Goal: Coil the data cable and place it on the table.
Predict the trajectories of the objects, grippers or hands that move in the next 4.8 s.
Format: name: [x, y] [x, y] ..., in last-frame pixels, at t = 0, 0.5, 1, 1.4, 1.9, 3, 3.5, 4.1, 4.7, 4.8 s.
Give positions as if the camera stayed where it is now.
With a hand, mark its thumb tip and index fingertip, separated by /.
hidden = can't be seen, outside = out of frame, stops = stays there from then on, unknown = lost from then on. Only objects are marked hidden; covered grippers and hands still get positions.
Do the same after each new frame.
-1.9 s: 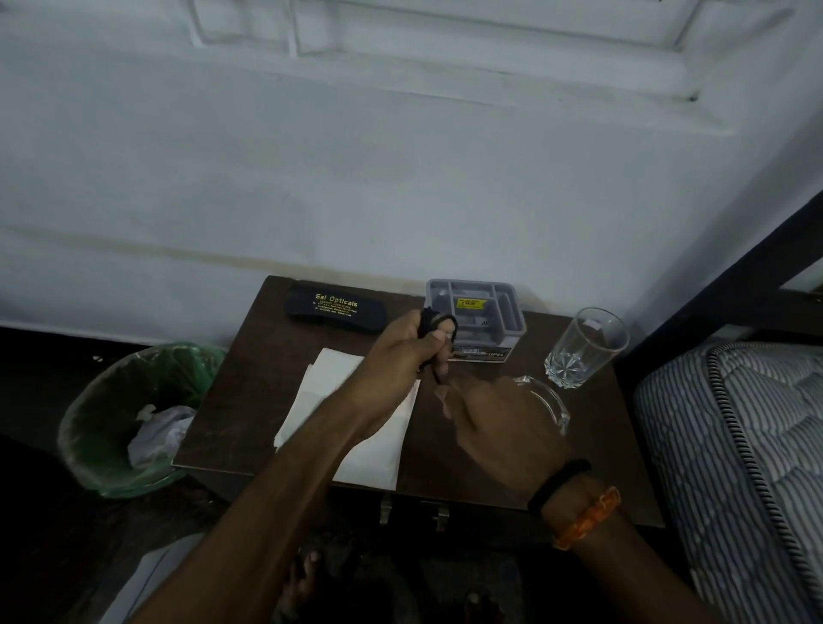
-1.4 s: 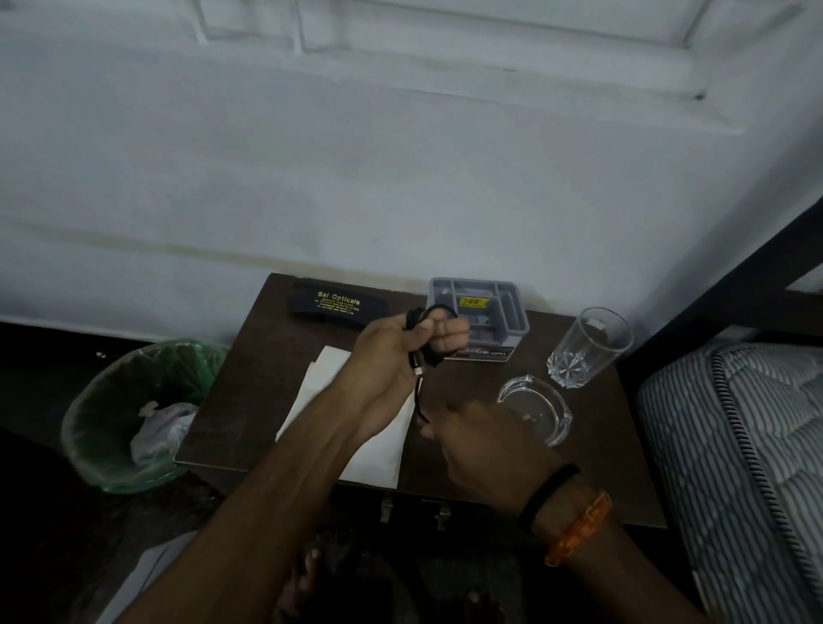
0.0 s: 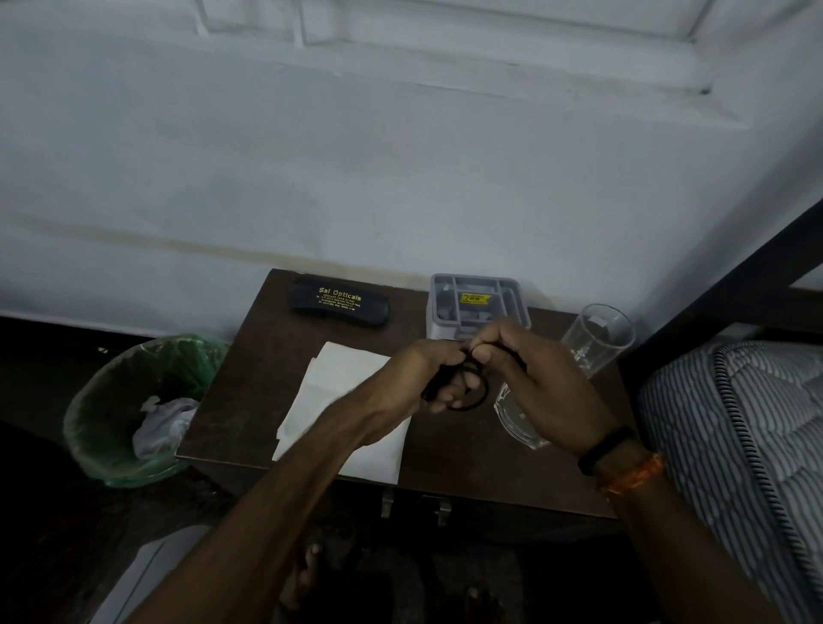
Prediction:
black data cable: [463, 381] [468, 378] [472, 370] [485, 368] [473, 365] [468, 354] [474, 357] [470, 351] [463, 357] [464, 358]
left hand: [462, 355]/[475, 385] [474, 375]/[483, 385] [472, 359]/[480, 354] [491, 358]/[483, 340] [466, 347]/[471, 337] [463, 337]/[464, 325] [469, 343]/[471, 333] [458, 333]/[463, 323] [469, 346]/[467, 331] [467, 344]/[463, 329]
right hand: [481, 345]/[471, 355] [484, 339]/[479, 353] [502, 334]/[486, 354] [526, 325]/[504, 344] [499, 351]/[490, 358] [499, 352]/[482, 326] [476, 362]/[490, 320] [505, 351]/[490, 311] [478, 352]/[477, 337] [477, 347]/[479, 338]

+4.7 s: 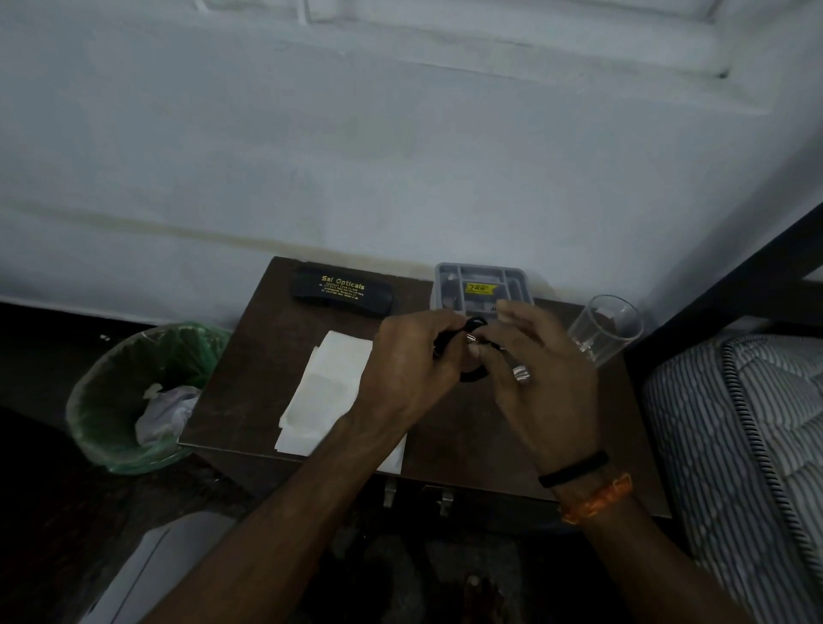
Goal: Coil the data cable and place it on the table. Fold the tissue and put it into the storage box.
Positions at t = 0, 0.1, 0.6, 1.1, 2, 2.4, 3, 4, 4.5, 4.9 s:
black data cable: [469, 347] [470, 347] [489, 348] [495, 350] [486, 342] [476, 338] [431, 383] [375, 317] stops
left hand: [475, 336]/[474, 321] [474, 334]/[469, 318] [471, 332]/[475, 308] [477, 347]/[494, 321] [468, 344]/[486, 312] [459, 336]/[467, 301] [424, 381]/[417, 360] [284, 370]/[283, 381] [311, 383]/[301, 385] [315, 388]/[310, 367]
right hand: [484, 342]/[483, 327] [484, 336]/[485, 328] [525, 310]/[526, 312] [539, 317]/[542, 309] [496, 343]/[495, 320] [471, 353]/[477, 327] [440, 383]/[457, 373] [389, 338]/[394, 321] [369, 404]/[408, 352] [369, 404]/[404, 351]

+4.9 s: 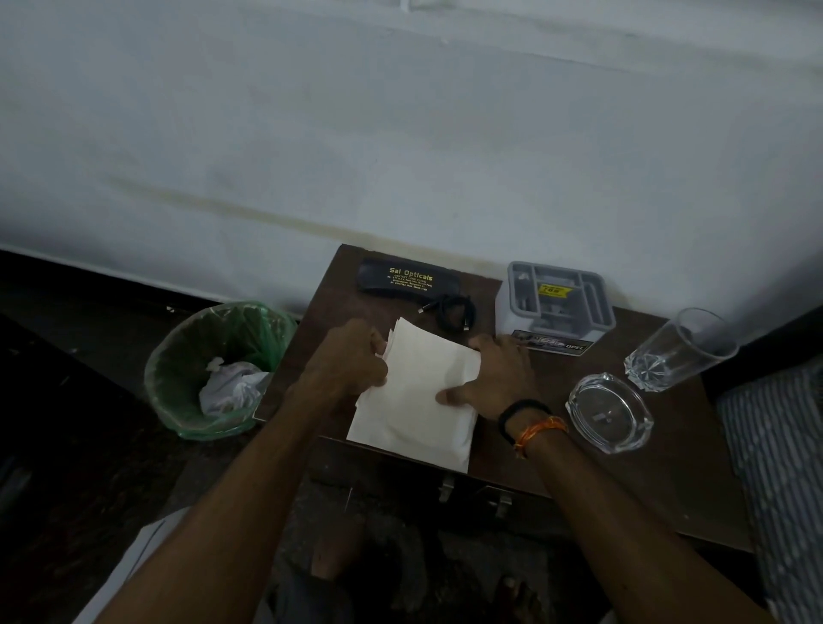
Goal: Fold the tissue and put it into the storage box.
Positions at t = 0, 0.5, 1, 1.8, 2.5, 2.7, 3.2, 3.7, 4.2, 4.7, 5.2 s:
white tissue stack: [417, 392] [418, 385] [425, 380] [429, 361] [465, 339] [491, 345] [568, 348] [577, 389] [574, 390] [586, 374] [598, 374]
left hand: [385, 378]/[380, 358] [370, 376]/[371, 367] [382, 379]/[369, 343] [412, 315]/[401, 319] [435, 307]/[427, 308] [462, 335]/[462, 319] [533, 350]/[539, 312] [537, 397]/[529, 355] [531, 387]/[528, 346] [529, 375]/[545, 341] [529, 362]/[556, 346]
right hand: [435, 399]/[469, 349] [433, 395]/[459, 341] [449, 359]/[453, 344] [446, 356]/[461, 316] [481, 345]/[479, 320] [499, 353]/[492, 320] [552, 358]/[569, 324] [564, 404]/[584, 368] [558, 400]/[579, 361] [577, 393]/[572, 351] [596, 375]/[584, 360]

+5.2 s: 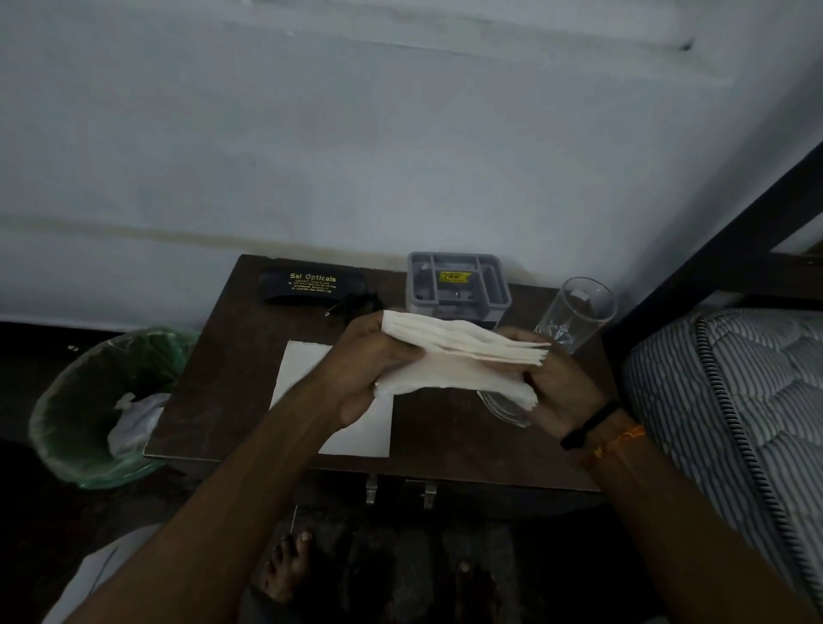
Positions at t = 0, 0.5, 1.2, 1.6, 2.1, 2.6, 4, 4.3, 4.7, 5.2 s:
white tissue stack: [459, 354] [462, 352] [460, 350] [455, 347] [439, 313] [459, 312] [441, 332] [440, 333] [437, 313] [471, 219]
left hand: [419, 350]/[438, 331] [418, 340]/[426, 336] [430, 345]/[427, 344] [429, 368]/[427, 337] [424, 352]/[421, 320] [467, 374]/[432, 306] [432, 339]/[431, 284] [431, 359]/[428, 287] [430, 355]/[434, 279] [442, 248]/[441, 242]
right hand: [483, 354]/[466, 340] [500, 348]/[505, 350] [524, 338]/[520, 347] [499, 340]/[505, 319] [525, 296]/[509, 311] [459, 315]/[462, 296] [470, 289]/[447, 269] [457, 338]/[442, 313] [457, 339]/[449, 327] [473, 260]/[507, 206]

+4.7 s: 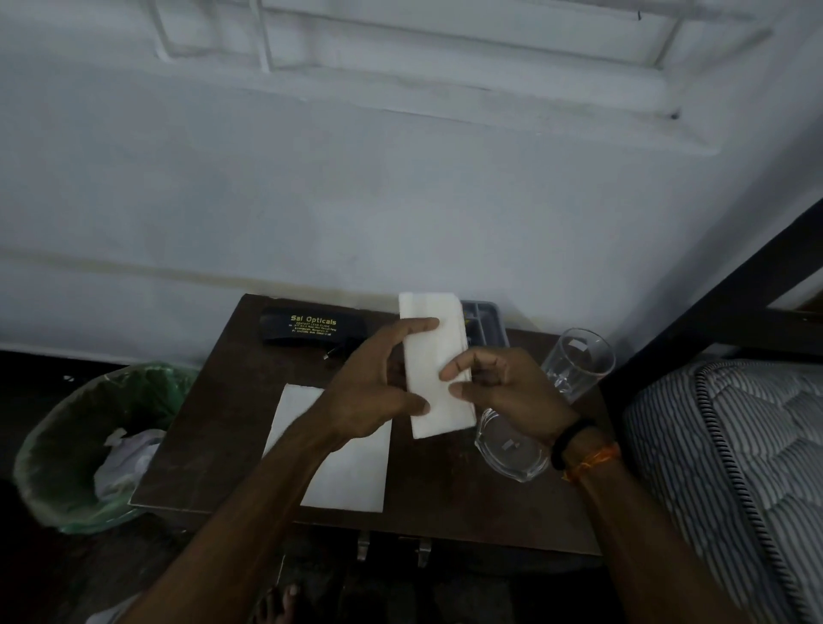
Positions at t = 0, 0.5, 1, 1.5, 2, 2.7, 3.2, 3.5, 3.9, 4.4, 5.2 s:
white tissue stack: [436, 364] [471, 270] [468, 263] [474, 259] [466, 263] [468, 264] [468, 266] [463, 273] [463, 276] [462, 281] [463, 287]
left hand: [428, 407]/[433, 330] [442, 297]/[441, 292] [447, 301]/[452, 284] [447, 309]/[457, 287] [439, 307]/[446, 300] [439, 311]/[442, 310] [439, 310]/[442, 312] [433, 295]/[441, 291] [431, 306]/[440, 300] [438, 297]/[441, 292] [440, 304]/[442, 301]
right hand: [456, 390]/[448, 378] [473, 310]/[507, 258] [474, 292]/[484, 285] [466, 307]/[482, 295] [473, 304]/[485, 312] [477, 307]/[485, 314] [471, 308]/[473, 295] [473, 308]/[473, 298] [473, 296]/[476, 290] [470, 298]/[474, 295] [467, 304]/[474, 293]

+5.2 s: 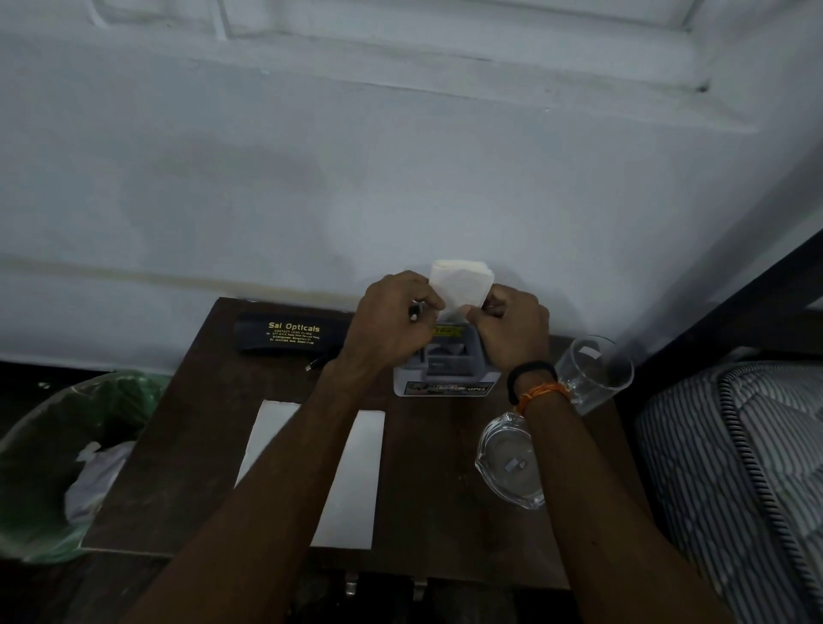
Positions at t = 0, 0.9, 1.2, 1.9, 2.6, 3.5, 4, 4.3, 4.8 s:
thin white tissue stack: [310, 472] [317, 483] [315, 480] [350, 441] [450, 403] [450, 401] [447, 414] [446, 405] [452, 428]
left hand: [433, 310]/[436, 306] [307, 470]/[313, 434] [305, 474]/[312, 430] [326, 374]/[297, 368] [427, 404]/[432, 376] [385, 390]/[394, 388] [379, 397]/[385, 403] [361, 389]/[372, 385] [422, 469]/[435, 424]
right hand: [465, 308]/[472, 295] [336, 455]/[352, 394] [327, 466]/[353, 409] [391, 440]/[388, 401] [471, 427]/[471, 385] [502, 393]/[511, 405] [483, 395]/[466, 378] [485, 404]/[479, 373] [493, 377]/[472, 375]

